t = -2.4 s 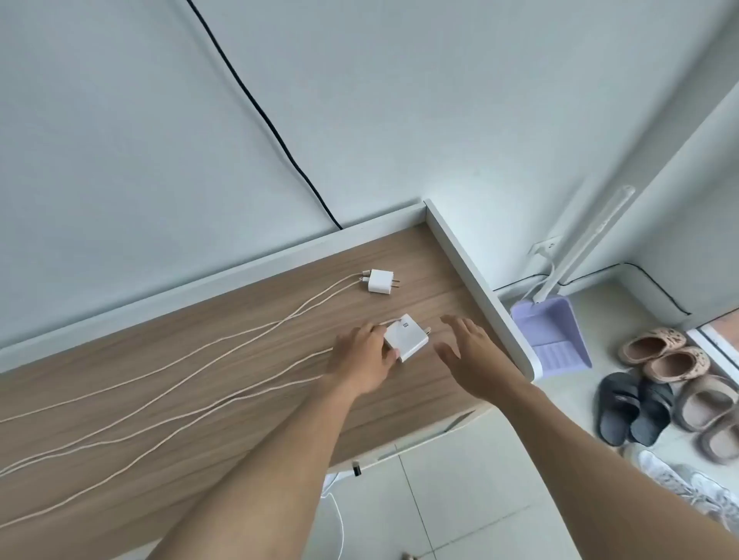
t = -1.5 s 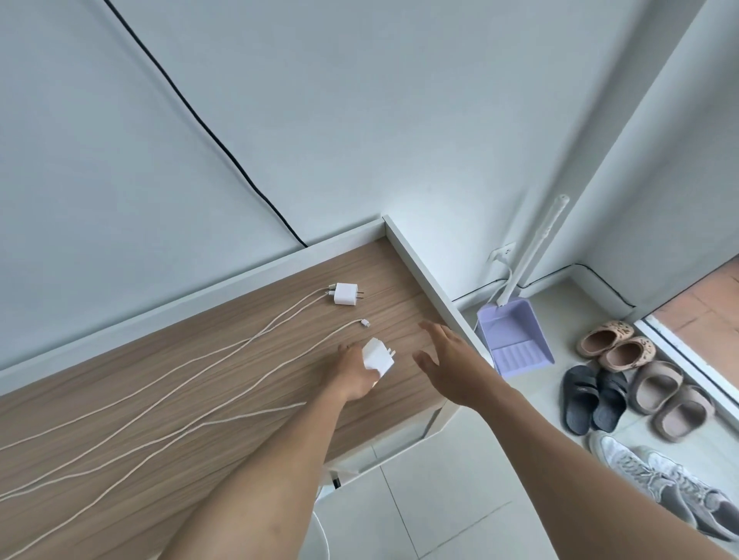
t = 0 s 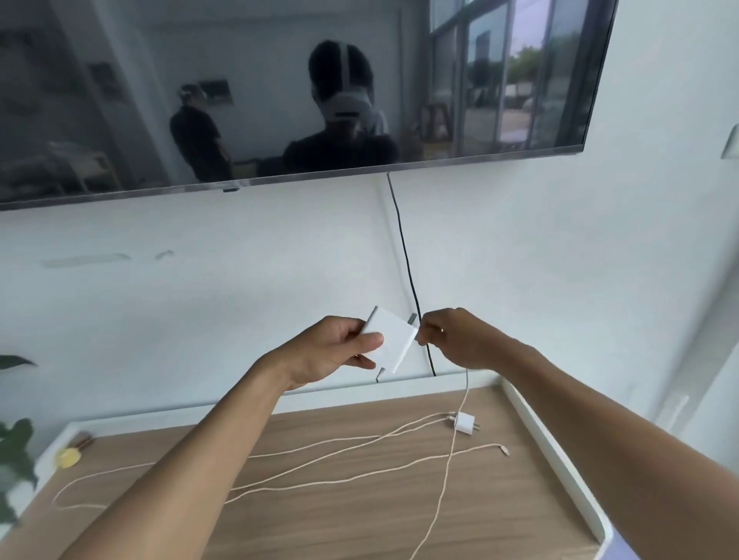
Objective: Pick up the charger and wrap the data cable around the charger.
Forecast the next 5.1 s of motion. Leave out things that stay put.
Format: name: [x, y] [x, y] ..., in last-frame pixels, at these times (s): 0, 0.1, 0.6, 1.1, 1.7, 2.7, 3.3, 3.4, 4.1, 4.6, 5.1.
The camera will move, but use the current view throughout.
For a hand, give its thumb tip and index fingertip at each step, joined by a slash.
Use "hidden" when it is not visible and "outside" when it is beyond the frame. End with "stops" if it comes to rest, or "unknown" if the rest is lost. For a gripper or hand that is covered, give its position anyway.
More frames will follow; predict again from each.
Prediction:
large white charger: [390, 338] [393, 349] [376, 345] [381, 322] [410, 293] [414, 344] [403, 317] [403, 316] [432, 316] [432, 366] [418, 362]
white data cable: [448, 462] [478, 450] [507, 455] [464, 476] [468, 479] [531, 445] [500, 482] [492, 488] [492, 503] [530, 454] [508, 462]
left hand: [378, 338]/[386, 343] [382, 346]/[388, 350] [371, 344]/[363, 354] [378, 320]/[381, 340] [406, 290]/[414, 306] [412, 346]/[401, 350] [400, 314]/[398, 333] [402, 312]/[401, 332] [422, 307]/[434, 327] [425, 363]/[423, 367] [417, 360]/[399, 372]
right hand: [426, 330]/[424, 346] [426, 320]/[432, 336] [411, 309]/[410, 328] [411, 348]/[402, 359] [429, 343]/[414, 355] [443, 300]/[451, 318] [436, 322]/[431, 338] [433, 328]/[426, 346] [442, 352]/[429, 366] [456, 326]/[448, 340] [452, 322]/[448, 341]

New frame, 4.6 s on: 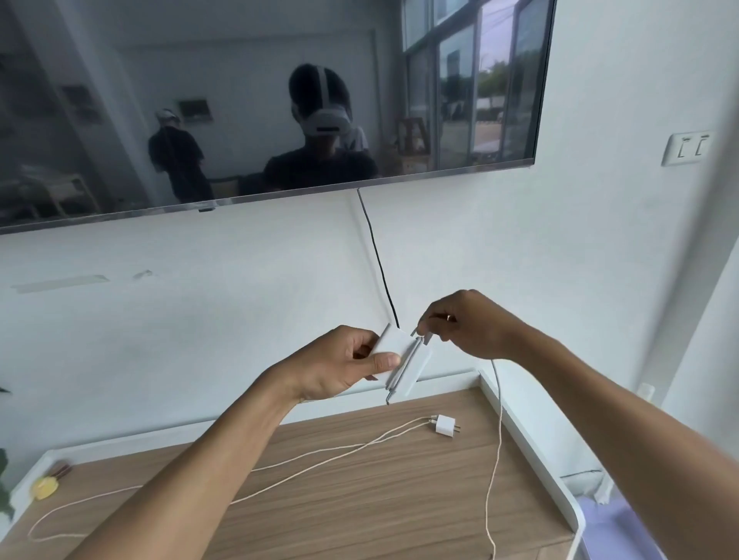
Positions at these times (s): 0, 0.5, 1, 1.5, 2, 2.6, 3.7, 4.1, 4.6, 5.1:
large white charger: [403, 360] [391, 357] [379, 330] [388, 323] [404, 349] [381, 382] [383, 334] [406, 356] [408, 397] [381, 367]
white data cable: [499, 439] [479, 447] [485, 496] [456, 514] [456, 483] [473, 464] [385, 332] [407, 357] [408, 399] [385, 372]
left hand: [396, 357]/[396, 361] [391, 355]/[373, 367] [379, 321]/[375, 348] [382, 318]/[392, 343] [399, 341]/[405, 359] [384, 379]/[368, 388] [377, 329]/[383, 347] [399, 344]/[403, 355] [412, 385]/[411, 380] [383, 356]/[367, 361]
right hand: [425, 322]/[418, 335] [420, 318]/[418, 336] [403, 346]/[399, 361] [406, 360]/[398, 376] [424, 356]/[417, 371] [413, 337]/[415, 354] [398, 380]/[382, 391] [415, 382]/[430, 411] [434, 350]/[434, 365] [419, 343]/[427, 372]

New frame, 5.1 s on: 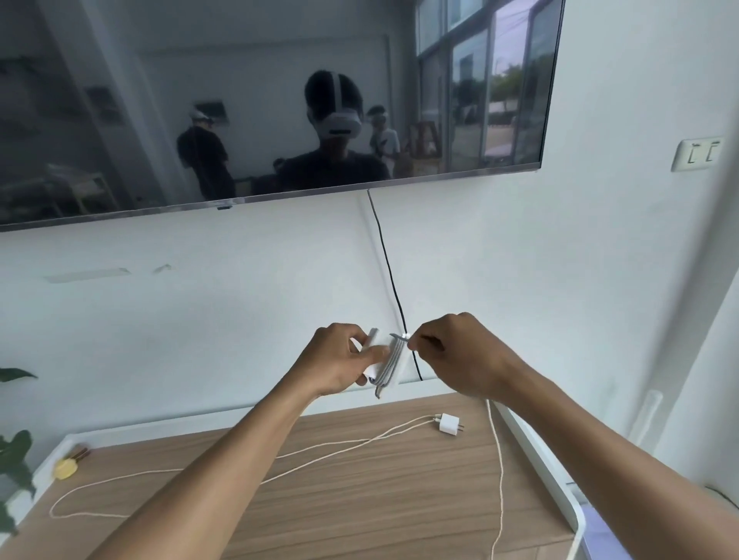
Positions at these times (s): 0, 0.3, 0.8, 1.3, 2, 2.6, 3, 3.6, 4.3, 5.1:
large white charger: [387, 359] [383, 327] [395, 314] [404, 337] [373, 344] [360, 277] [376, 270] [390, 347] [369, 316] [393, 294]
white data cable: [390, 363] [385, 327] [397, 314] [405, 338] [376, 347] [359, 276] [376, 270] [390, 349] [370, 314] [392, 293]
left hand: [388, 348]/[373, 353] [381, 310]/[367, 332] [389, 303]/[386, 322] [394, 324]/[402, 333] [375, 333]/[358, 341] [351, 261]/[351, 288] [364, 257]/[369, 280] [388, 330]/[383, 336] [366, 300]/[352, 316] [381, 280]/[384, 303]
right hand: [423, 336]/[430, 364] [406, 349]/[416, 379] [399, 365]/[385, 373] [418, 349]/[425, 370] [402, 312]/[395, 331] [373, 315]/[359, 319] [388, 321]/[375, 327] [418, 297]/[411, 311] [402, 295]/[396, 313] [385, 345]/[371, 349]

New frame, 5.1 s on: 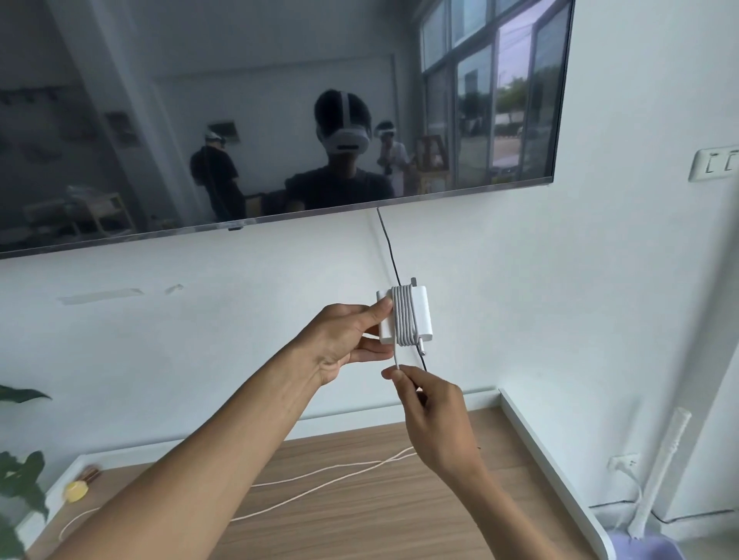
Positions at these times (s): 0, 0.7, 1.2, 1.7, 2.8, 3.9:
large white charger: [405, 315] [402, 386] [385, 351] [382, 327] [401, 393] [384, 341]
white data cable: [404, 315] [401, 387] [389, 350] [383, 326] [398, 392] [384, 341]
left hand: [393, 301]/[396, 324] [401, 368]/[392, 374] [382, 333]/[368, 354] [373, 310]/[371, 336] [399, 368]/[390, 386] [372, 327]/[371, 350]
right hand: [398, 369]/[384, 373] [436, 329]/[424, 344] [407, 342]/[417, 366] [381, 371]/[394, 399] [419, 342]/[413, 352] [393, 391]/[398, 405]

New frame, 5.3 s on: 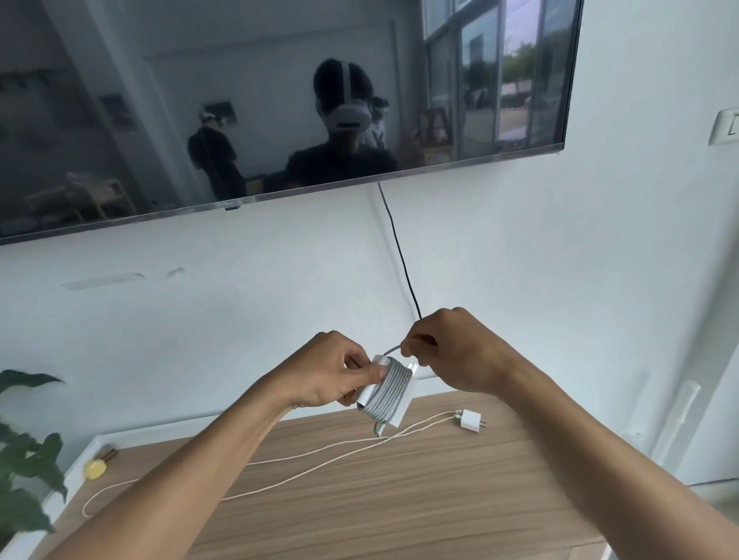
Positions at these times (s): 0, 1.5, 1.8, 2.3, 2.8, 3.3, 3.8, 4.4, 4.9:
large white charger: [388, 390] [368, 326] [364, 328] [359, 326] [351, 329] [333, 331] [328, 331] [337, 329] [340, 334]
white data cable: [387, 390] [367, 327] [364, 330] [359, 327] [352, 330] [335, 332] [326, 328] [337, 328] [339, 332]
left hand: [387, 369]/[371, 384] [346, 311]/[371, 327] [356, 316]/[364, 334] [349, 316]/[355, 334] [348, 320]/[345, 335] [328, 323]/[330, 338] [321, 324]/[323, 341] [333, 322]/[334, 340] [336, 325]/[334, 346]
right hand: [412, 338]/[403, 354] [407, 345]/[380, 333] [406, 339]/[379, 327] [390, 323]/[377, 319] [383, 322]/[376, 320] [360, 331]/[355, 322] [340, 335]/[342, 321] [344, 336]/[355, 324] [351, 339]/[360, 347]

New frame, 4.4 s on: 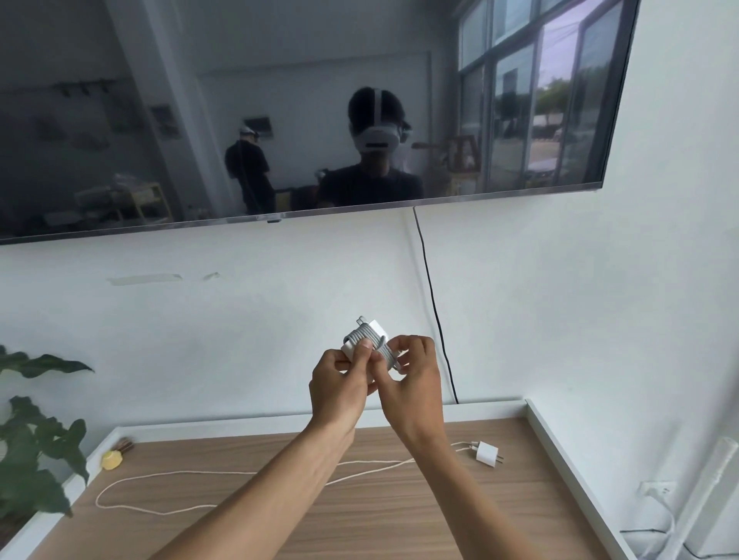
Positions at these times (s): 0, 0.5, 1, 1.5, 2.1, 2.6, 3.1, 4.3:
large white charger: [368, 346] [370, 352] [372, 349] [386, 346] [394, 326] [372, 325] [324, 336] [161, 475]
white data cable: [368, 345] [369, 350] [373, 350] [386, 347] [396, 326] [374, 325] [325, 337] [161, 475]
left hand: [364, 339]/[363, 357] [366, 342]/[363, 363] [366, 338]/[368, 359] [379, 332]/[391, 353] [387, 324]/[391, 339] [364, 321]/[368, 337] [316, 337]/[320, 349] [138, 511]/[153, 460]
right hand: [375, 354]/[386, 343] [382, 358]/[390, 366] [372, 378]/[385, 345] [386, 372]/[397, 344] [389, 350]/[409, 330] [366, 348]/[388, 320] [318, 361]/[347, 318] [169, 496]/[173, 454]

